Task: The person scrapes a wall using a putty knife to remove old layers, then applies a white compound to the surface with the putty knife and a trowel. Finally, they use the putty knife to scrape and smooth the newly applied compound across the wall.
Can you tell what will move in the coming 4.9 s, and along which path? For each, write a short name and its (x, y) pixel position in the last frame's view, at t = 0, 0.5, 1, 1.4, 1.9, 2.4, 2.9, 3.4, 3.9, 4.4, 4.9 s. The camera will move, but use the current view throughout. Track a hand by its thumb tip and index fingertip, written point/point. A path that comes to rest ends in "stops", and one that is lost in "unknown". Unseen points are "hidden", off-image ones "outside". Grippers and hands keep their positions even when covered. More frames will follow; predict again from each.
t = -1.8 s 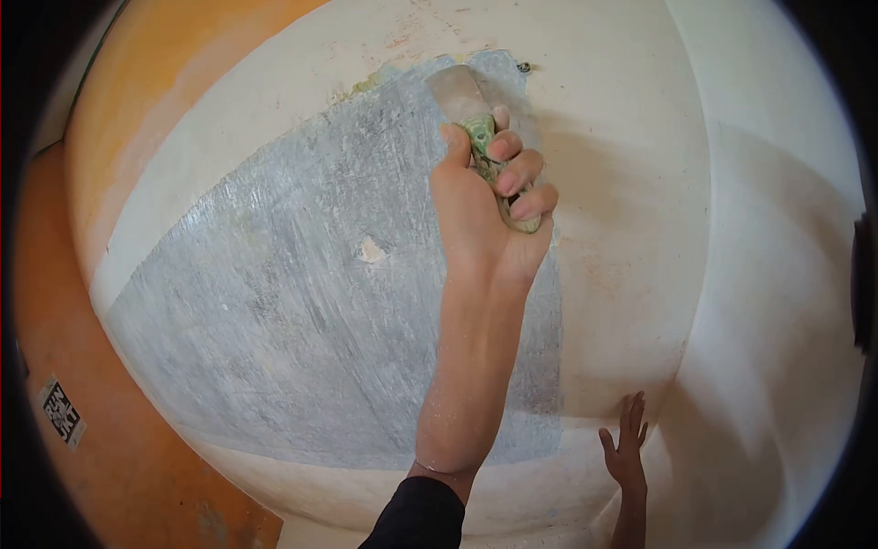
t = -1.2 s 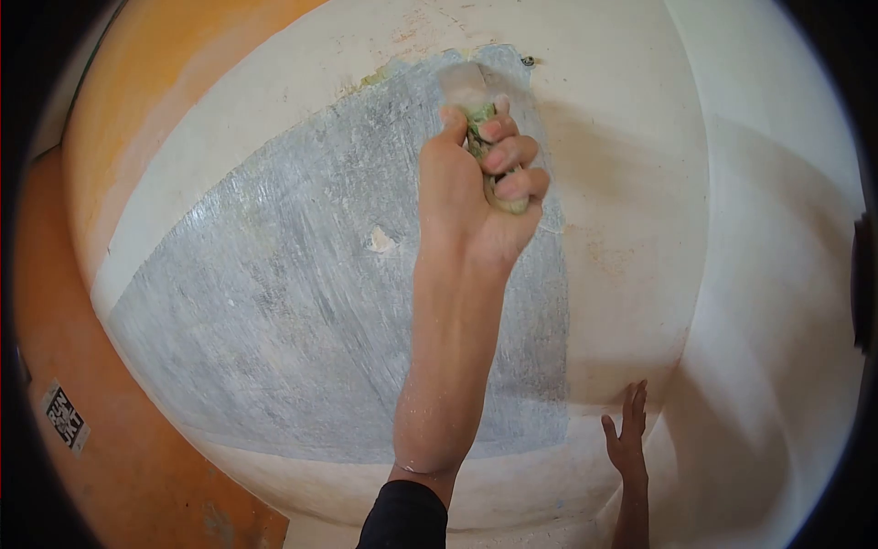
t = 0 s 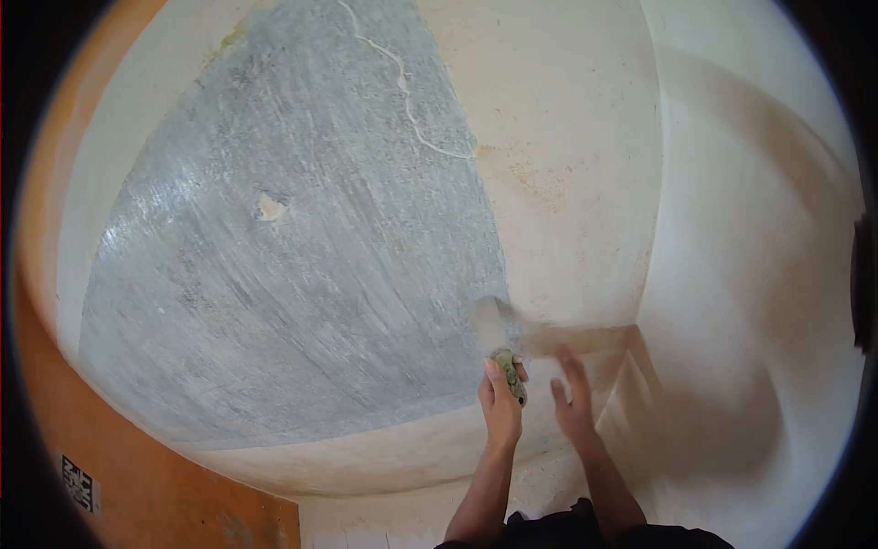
green-handled putty knife: (501, 351) (512, 356) (514, 339) (518, 332) (518, 325) (521, 325) (534, 338) (536, 342) (529, 332) (520, 347) (523, 335)
left hand: (487, 361)/(519, 360) (465, 377)/(473, 368) (425, 368)/(377, 365) (427, 364)/(376, 370) (428, 364)/(376, 369) (427, 367)/(377, 364) (424, 371)/(378, 365) (429, 366)/(377, 365) unknown
right hand: (549, 382)/(558, 354) (521, 371)/(513, 378) (523, 346)/(511, 366) (531, 336)/(510, 359) (533, 326)/(510, 355) (542, 322)/(517, 358) (542, 350)/(532, 365) (534, 357)/(536, 342) (524, 348)/(527, 339) (525, 354)/(509, 376) (527, 340)/(512, 364)

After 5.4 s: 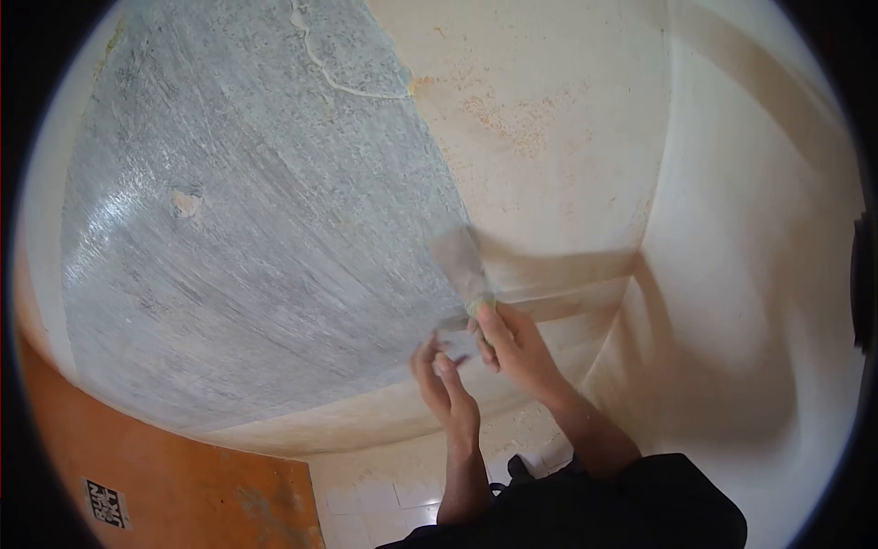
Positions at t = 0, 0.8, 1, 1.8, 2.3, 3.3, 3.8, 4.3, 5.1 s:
green-handled putty knife: (476, 292) (496, 339) (496, 347) (502, 341) (499, 332) (480, 289) (497, 336) (498, 327) (490, 314)
left hand: (440, 359)/(430, 335) (498, 355)/(503, 347) (505, 359)/(507, 352) (512, 347)/(516, 342) (510, 339)/(519, 337) (499, 306)/(508, 304) (507, 346)/(514, 348) (513, 339)/(522, 345) (505, 328)/(515, 326)
right hand: (481, 307)/(470, 331) (571, 270)/(575, 248) (578, 261)/(604, 220) (564, 273)/(596, 221) unknown

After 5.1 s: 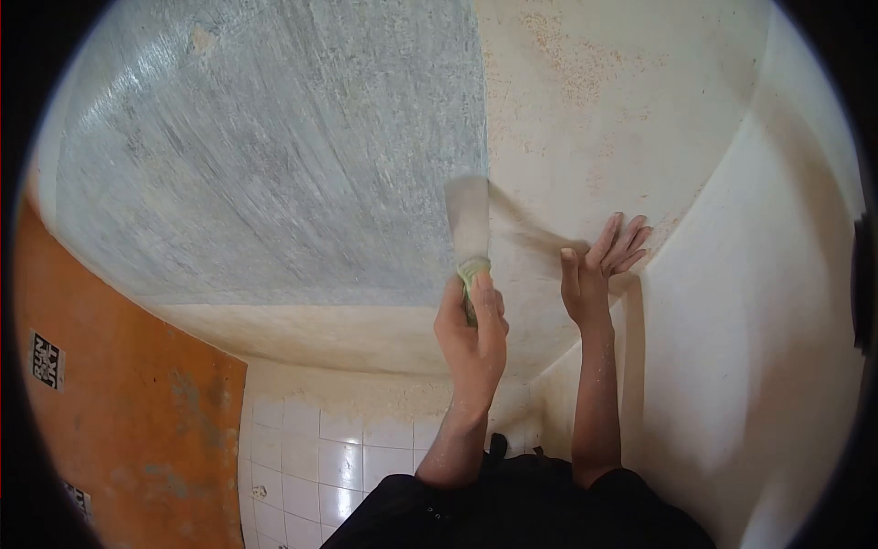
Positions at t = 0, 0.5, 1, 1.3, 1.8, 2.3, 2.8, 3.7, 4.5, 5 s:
green-handled putty knife: (472, 258) (468, 228) (465, 236) (468, 242) (469, 235) (470, 229) (449, 124) (458, 194) (466, 284) (480, 281)
left hand: (483, 279)/(494, 283) (481, 256)/(495, 261) (476, 261)/(489, 275) (480, 266)/(492, 280) (481, 253)/(496, 268) (481, 238)/(495, 254) (468, 134)/(490, 161) (470, 204)/(485, 204) (469, 297)/(478, 310) (485, 295)/(501, 312)

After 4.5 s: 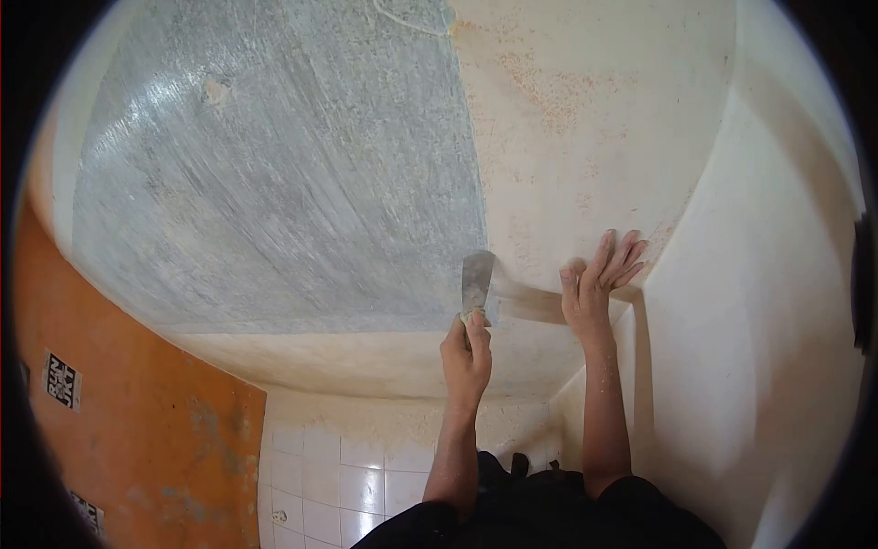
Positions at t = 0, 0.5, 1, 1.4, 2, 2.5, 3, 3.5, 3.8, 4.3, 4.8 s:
green-handled putty knife: (473, 307) (486, 304) (493, 302) (489, 302) (485, 292) (482, 280) (480, 261) (475, 241) (476, 235) (475, 205) (472, 166)
left hand: (476, 319)/(486, 331) (490, 316)/(507, 331) (493, 310)/(516, 325) (493, 310)/(514, 324) (489, 303)/(512, 317) (486, 292)/(509, 308) (485, 273)/(512, 288) (484, 250)/(509, 266) (487, 236)/(511, 252) (492, 208)/(518, 223) (487, 160)/(520, 183)

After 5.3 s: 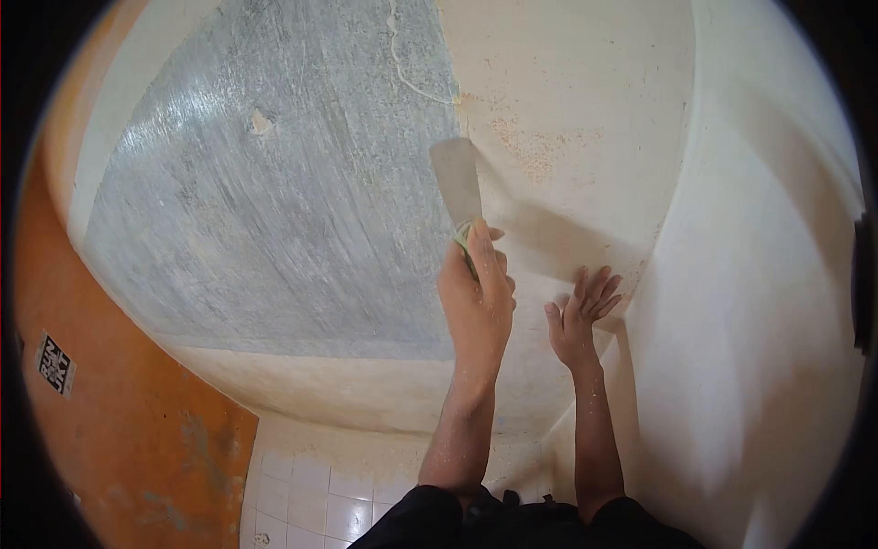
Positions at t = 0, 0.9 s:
green-handled putty knife: (466, 224) (465, 272)
left hand: (475, 221)/(497, 233) (469, 280)/(493, 276)

